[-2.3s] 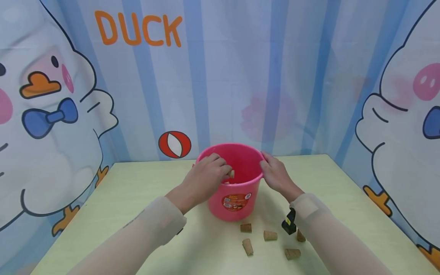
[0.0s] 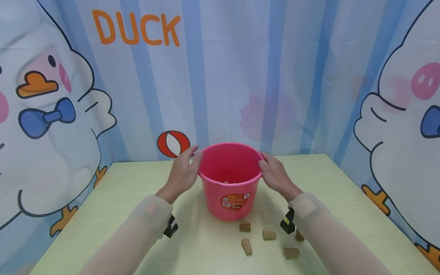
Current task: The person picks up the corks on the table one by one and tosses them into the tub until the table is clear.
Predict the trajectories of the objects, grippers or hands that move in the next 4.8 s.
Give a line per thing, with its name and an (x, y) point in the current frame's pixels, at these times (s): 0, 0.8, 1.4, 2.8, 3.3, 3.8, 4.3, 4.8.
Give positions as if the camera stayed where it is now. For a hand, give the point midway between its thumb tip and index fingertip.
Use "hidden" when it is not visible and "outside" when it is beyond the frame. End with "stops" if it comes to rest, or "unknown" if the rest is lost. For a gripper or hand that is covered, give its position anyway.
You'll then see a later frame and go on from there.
right hand: (255, 154) (254, 154) (254, 154) (260, 153) (259, 159) (262, 171) (260, 184) (259, 200)

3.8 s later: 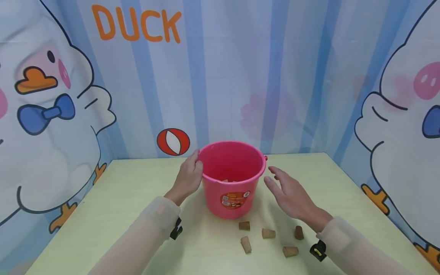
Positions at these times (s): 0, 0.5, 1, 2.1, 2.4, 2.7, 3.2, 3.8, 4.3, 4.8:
tan cork: (268, 233) (268, 233) (268, 233) (268, 233) (267, 233) (267, 233) (266, 230) (266, 218) (266, 211) (265, 205)
right hand: (263, 170) (260, 183) (259, 199) (261, 227) (262, 230) (262, 230) (262, 224) (260, 215) (260, 210) (260, 204)

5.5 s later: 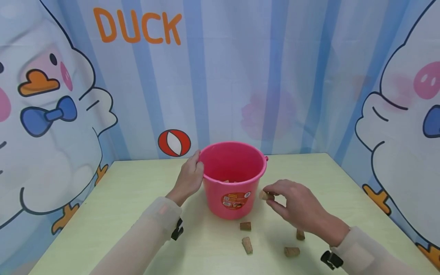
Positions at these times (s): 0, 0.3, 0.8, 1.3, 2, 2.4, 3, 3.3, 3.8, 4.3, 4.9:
tan cork: (266, 196) (265, 191) (264, 182) (261, 175) (254, 166) (249, 164) hidden hidden hidden hidden hidden
right hand: (260, 194) (260, 190) (258, 181) (255, 176) (248, 168) (244, 165) (242, 166) (242, 163) (244, 164) (248, 167) (251, 174)

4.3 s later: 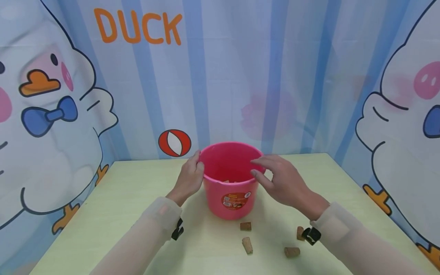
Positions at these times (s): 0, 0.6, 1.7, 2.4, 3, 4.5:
right hand: (249, 167) (252, 174) (250, 194) (247, 206) (242, 214) (241, 223)

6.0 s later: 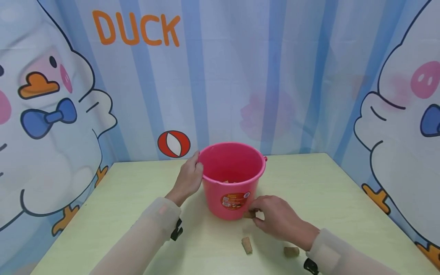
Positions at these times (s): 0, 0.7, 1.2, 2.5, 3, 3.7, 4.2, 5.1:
brown cork: (250, 215) (251, 207) (250, 201) (250, 181) (248, 173) (243, 166) (240, 167) hidden
right hand: (245, 212) (246, 205) (246, 200) (245, 182) (245, 174) (239, 168) (239, 168) (243, 166)

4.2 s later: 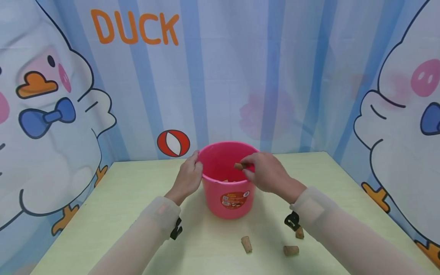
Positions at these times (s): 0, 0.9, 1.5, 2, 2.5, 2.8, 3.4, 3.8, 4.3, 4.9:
right hand: (239, 167) (242, 165) (245, 170) (247, 175) (248, 182) (249, 187) (248, 200) (246, 211) (245, 223) (245, 233)

